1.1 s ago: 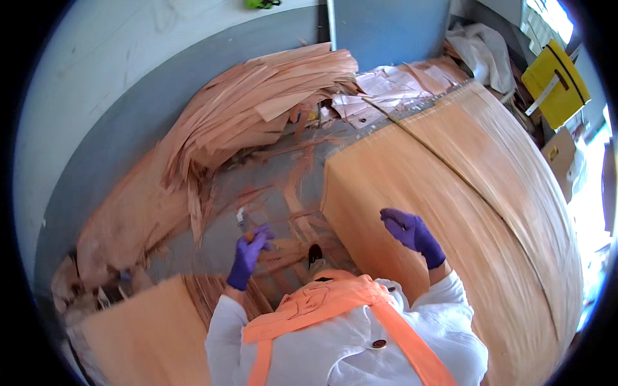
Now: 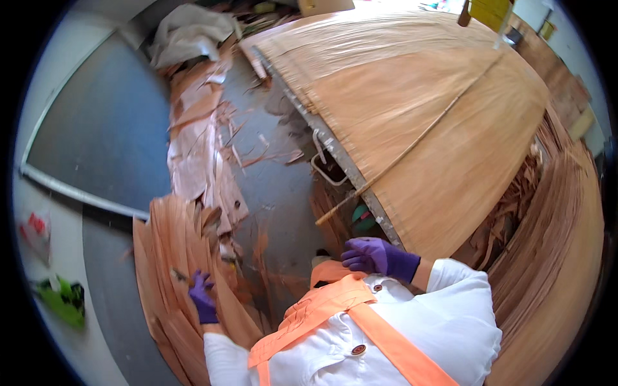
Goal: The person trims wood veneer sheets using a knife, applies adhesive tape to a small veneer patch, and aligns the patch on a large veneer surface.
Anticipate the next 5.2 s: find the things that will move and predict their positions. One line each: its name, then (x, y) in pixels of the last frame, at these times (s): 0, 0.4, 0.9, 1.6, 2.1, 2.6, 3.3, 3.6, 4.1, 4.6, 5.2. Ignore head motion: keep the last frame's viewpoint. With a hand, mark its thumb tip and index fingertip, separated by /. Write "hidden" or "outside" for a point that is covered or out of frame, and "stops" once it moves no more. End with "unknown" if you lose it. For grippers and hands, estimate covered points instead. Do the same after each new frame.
small knife with wooden handle: (183, 279) (244, 149) (322, 101) (304, 43) (326, 71) (330, 57) (327, 27) (324, 68) (363, 143) (465, 279) (550, 346)
long thin wooden stick: (428, 132) (433, 144) (438, 132) (373, 96) (284, 71) (310, 104) (382, 197) (398, 250) (422, 318) (472, 384) hidden
large wood veneer sheet: (439, 130) (439, 130) (439, 130) (439, 130) (439, 130) (455, 111) (452, 96) (453, 122) (481, 170) (526, 271) hidden
left hand: (203, 276)/(203, 271) (256, 158)/(261, 157) (319, 112)/(327, 115) (306, 53)/(315, 57) (324, 77)/(317, 81) (330, 71)/(326, 74) (326, 51)/(329, 48) (322, 87)/(325, 90) (361, 161)/(367, 163) (457, 296)/(454, 296) (543, 358)/(541, 355)
right hand: (355, 239)/(348, 243) (361, 186)/(353, 182) (356, 191)/(351, 191) (277, 198)/(278, 203) (257, 213)/(257, 216) (254, 216)/(254, 218) (261, 258)/(265, 256) (371, 236)/(388, 237) (450, 321)/(442, 315) outside unknown

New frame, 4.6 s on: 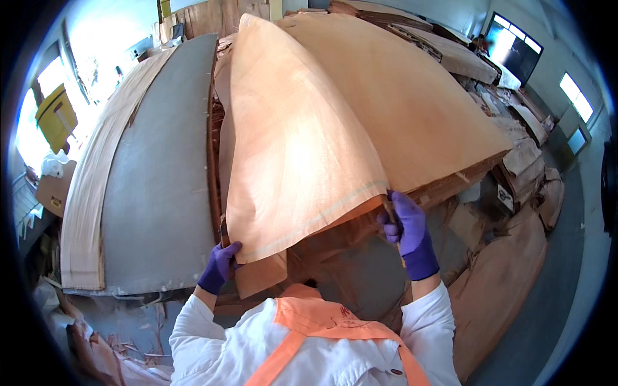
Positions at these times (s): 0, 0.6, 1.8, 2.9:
small knife with wooden handle: (224, 233) (357, 118) (438, 139) hidden
long thin wooden stick: (390, 210) (508, 117) (502, 146) (507, 146)
large wood veneer sheet: (290, 140) (384, 76) (403, 110) (389, 118)
left hand: (237, 242)/(241, 243) (373, 125)/(372, 127) (445, 141)/(442, 148) (408, 181)/(403, 179)
right hand: (397, 194)/(388, 199) (514, 103)/(505, 103) (503, 137)/(499, 139) (502, 132)/(498, 135)

